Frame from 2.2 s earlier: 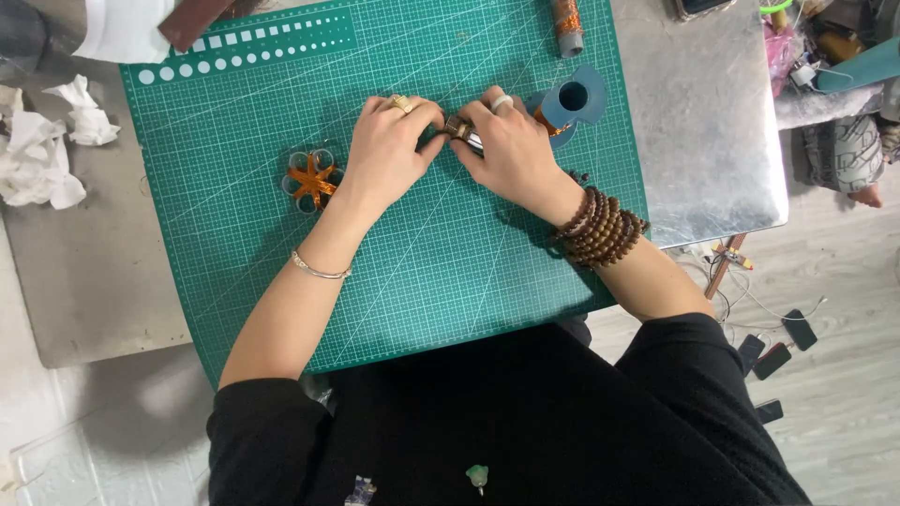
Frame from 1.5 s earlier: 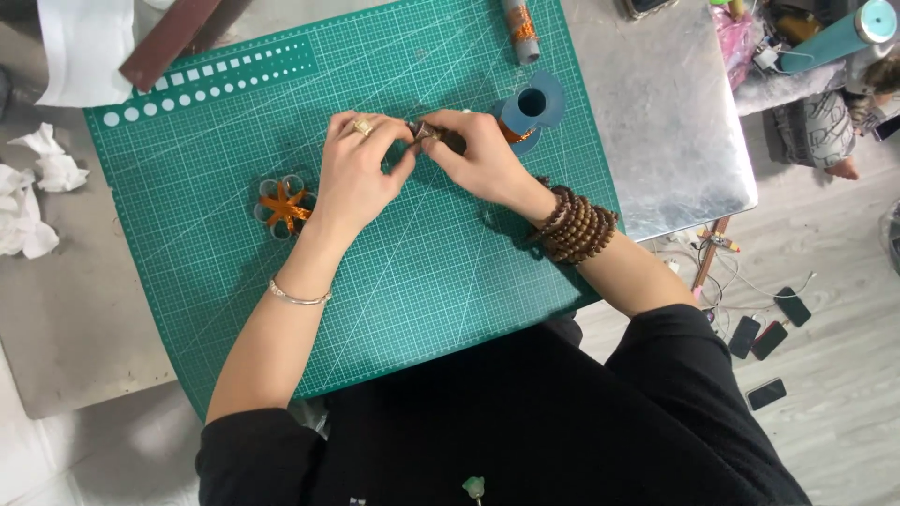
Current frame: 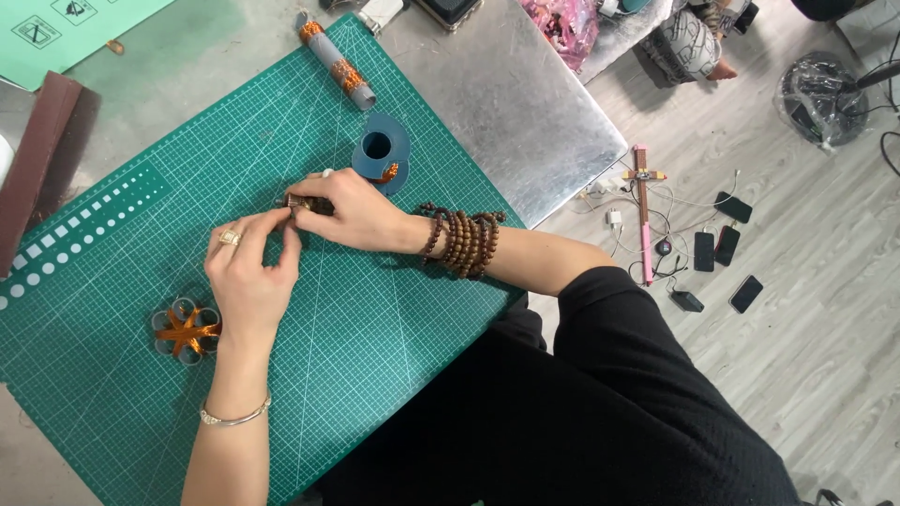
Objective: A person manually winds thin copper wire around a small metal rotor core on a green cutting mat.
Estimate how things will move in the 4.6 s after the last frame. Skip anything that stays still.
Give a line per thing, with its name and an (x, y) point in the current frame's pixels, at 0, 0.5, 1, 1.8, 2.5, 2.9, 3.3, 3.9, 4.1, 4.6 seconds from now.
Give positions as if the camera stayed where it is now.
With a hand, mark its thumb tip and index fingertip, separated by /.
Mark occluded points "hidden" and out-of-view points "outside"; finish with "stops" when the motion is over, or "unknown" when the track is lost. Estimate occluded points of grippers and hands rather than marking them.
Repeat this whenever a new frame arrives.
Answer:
cylindrical metal rotor core: (318, 205) (318, 200) (300, 221) (305, 230) (315, 230) (314, 230) (310, 233) (297, 236) hidden hidden
thin copper wire strand: (292, 209) (289, 205) (279, 217) (272, 223) (278, 226) (276, 226) hidden hidden hidden hidden
left hand: (286, 219)/(289, 209) (284, 215)/(285, 209) (277, 222)/(272, 223) (270, 229)/(271, 236) (268, 230)/(270, 237) (270, 231)/(271, 238) (269, 230)/(271, 234) (186, 209)/(73, 159) (106, 230)/(18, 180) (56, 248)/outside
right hand: (299, 214)/(282, 202) (296, 209)/(281, 206) (286, 211)/(293, 234) (282, 214)/(290, 240) (295, 217)/(283, 241) (288, 214)/(268, 234) (280, 210)/(282, 208) (289, 228)/(291, 224) (305, 230)/(290, 221) (303, 226)/(307, 227)

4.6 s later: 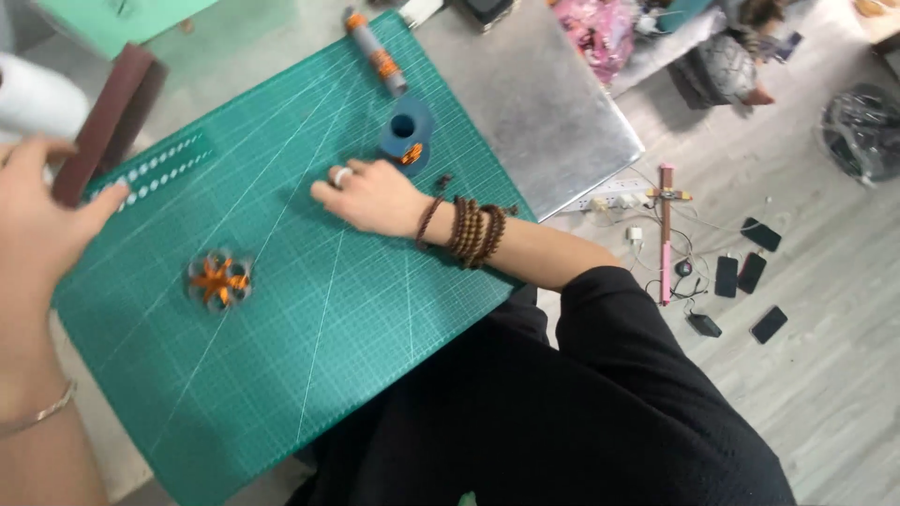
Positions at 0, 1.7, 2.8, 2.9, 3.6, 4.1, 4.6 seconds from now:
cylindrical metal rotor core: hidden (341, 197) (341, 198) (343, 199) (348, 187) (345, 192) (342, 172)
thin copper wire strand: hidden hidden hidden hidden (297, 215) (225, 299) (225, 299)
left hand: (119, 189)/(78, 160) (171, 193)/(104, 125) unknown
right hand: (330, 193)/(334, 194) (327, 200)/(334, 189) (329, 212)/(326, 184) (331, 216)/(328, 188) (328, 194)/(332, 180) (326, 203)/(323, 181) (303, 272)/(288, 254)

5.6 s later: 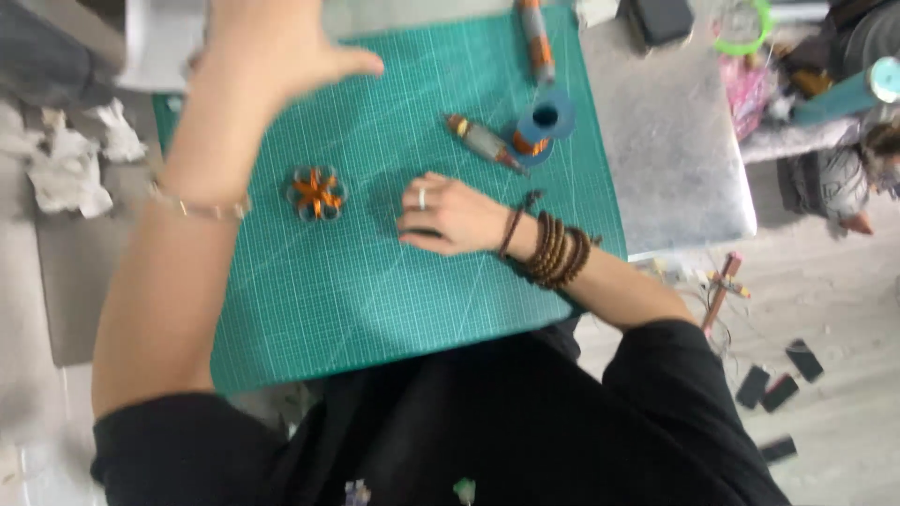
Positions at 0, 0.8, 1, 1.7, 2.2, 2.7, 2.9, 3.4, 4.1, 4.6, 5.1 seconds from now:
thin copper wire strand: hidden (410, 170) (411, 166) (419, 171) (396, 182) (435, 134) (435, 145) (422, 146) (433, 112) (413, 141) (402, 148)
right hand: (398, 235)/(402, 225) (436, 165)/(431, 171) (452, 152)/(443, 162) (439, 162)/(429, 172) (440, 140)/(431, 155) (432, 147)/(424, 150) (433, 151)/(424, 159) (434, 152)/(424, 164) (454, 120)/(438, 132) (422, 161)/(414, 175) (425, 161)/(415, 175)

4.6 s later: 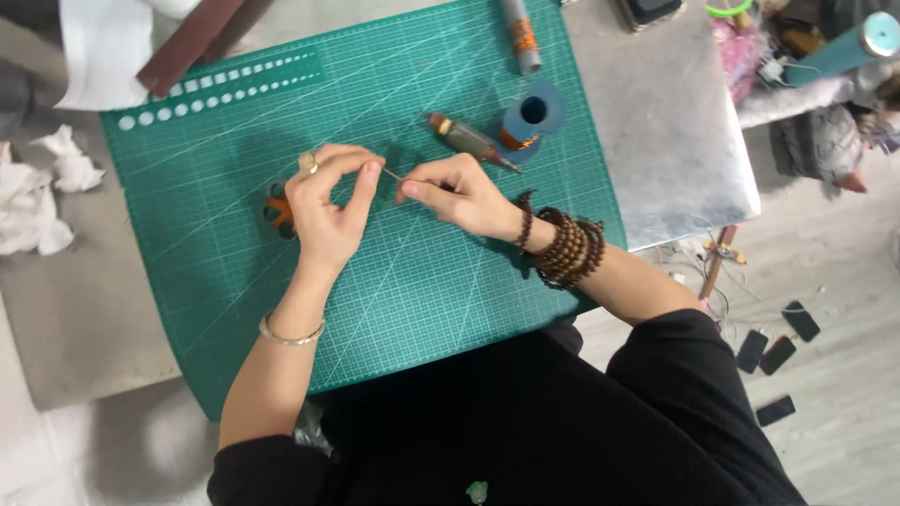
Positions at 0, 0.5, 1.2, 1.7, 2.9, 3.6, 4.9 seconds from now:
thin copper wire strand: (392, 174) (385, 178) (404, 168) (419, 149) (412, 165) (408, 155) (417, 164)
left hand: (376, 161)/(385, 164) (286, 134)/(308, 138) (247, 129)/(268, 138) (325, 170)/(324, 153) (181, 141)/(190, 145) (396, 157)/(399, 163) (388, 158)/(390, 142)
right hand: (405, 186)/(398, 201) (408, 185)/(398, 200) (424, 160)/(410, 178) (436, 145)/(420, 156) (433, 152)/(415, 166) (432, 151)/(415, 156) (432, 168)/(423, 145)

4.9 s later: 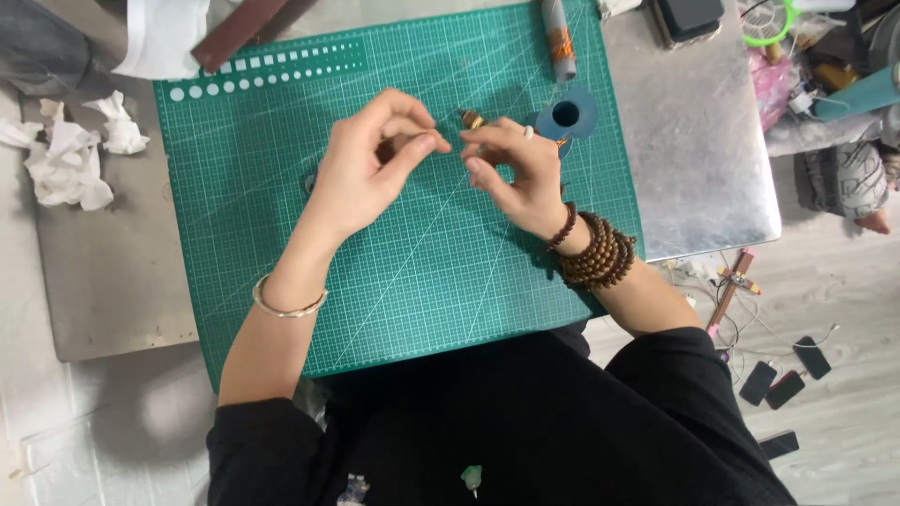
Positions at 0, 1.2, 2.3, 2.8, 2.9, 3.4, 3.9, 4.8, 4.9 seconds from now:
cylindrical metal rotor core: (480, 124) (480, 124) (480, 124) (485, 131) (486, 133) (496, 130) (491, 143) (500, 144) (501, 146)
thin copper wire strand: (456, 152) (455, 156) (459, 151) (446, 140) (433, 126) (469, 104) (476, 116) (485, 130) (487, 130)
left hand: (430, 142)/(435, 127) (450, 156)/(453, 143) (449, 154)/(449, 155) (434, 136)/(435, 139) (422, 127)/(425, 129) (460, 112)/(462, 113) (467, 116)/(464, 115) (474, 127)/(464, 132) (477, 128)/(467, 132)
right hand: (468, 158)/(462, 135) (460, 158)/(457, 151) (466, 152)/(460, 151) (481, 141)/(496, 114) (481, 140)/(493, 130) (491, 126)/(480, 120) (487, 125)/(473, 136) (481, 139)/(484, 152) (484, 140)/(488, 153)

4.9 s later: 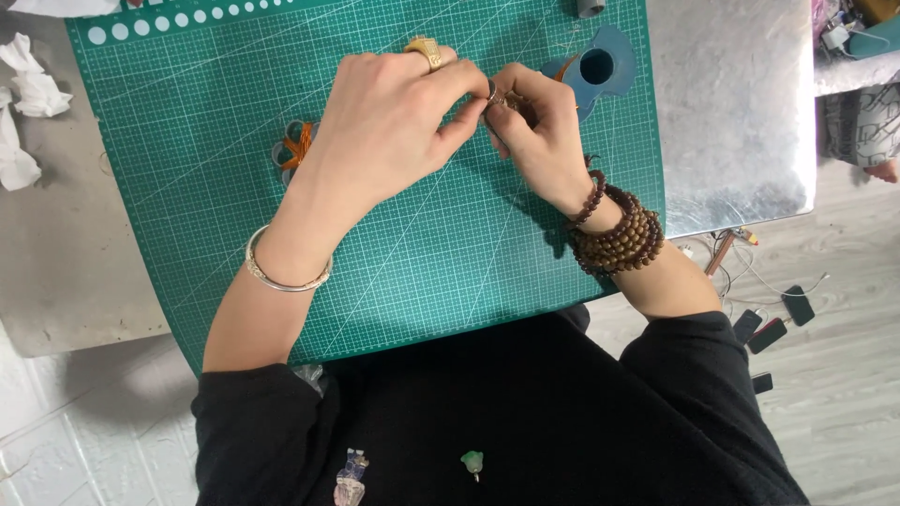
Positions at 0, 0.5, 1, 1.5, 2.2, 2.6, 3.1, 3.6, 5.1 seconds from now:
cylindrical metal rotor core: (510, 111) (511, 109) (524, 109) (520, 128) (530, 121) (506, 138) (518, 102) (521, 92) (514, 132)
thin copper wire strand: (494, 93) (506, 88) (515, 87) (506, 113) (528, 85) (483, 127) (497, 92) stops
left hand: (481, 91)/(468, 96) (494, 91)/(486, 93) (503, 88)/(499, 99) (484, 85)/(476, 92) (479, 74)/(471, 87) (479, 94)/(475, 97) (488, 102)/(490, 97) (485, 99)/(487, 103) (485, 94)/(482, 101)
right hand: (488, 103)/(493, 121) (505, 89)/(503, 114) (524, 81)/(510, 110) (514, 105)/(503, 132) (529, 73)/(504, 123) (484, 135)/(492, 135) (494, 89)/(499, 93) (510, 74)/(513, 113) (507, 86)/(500, 93)

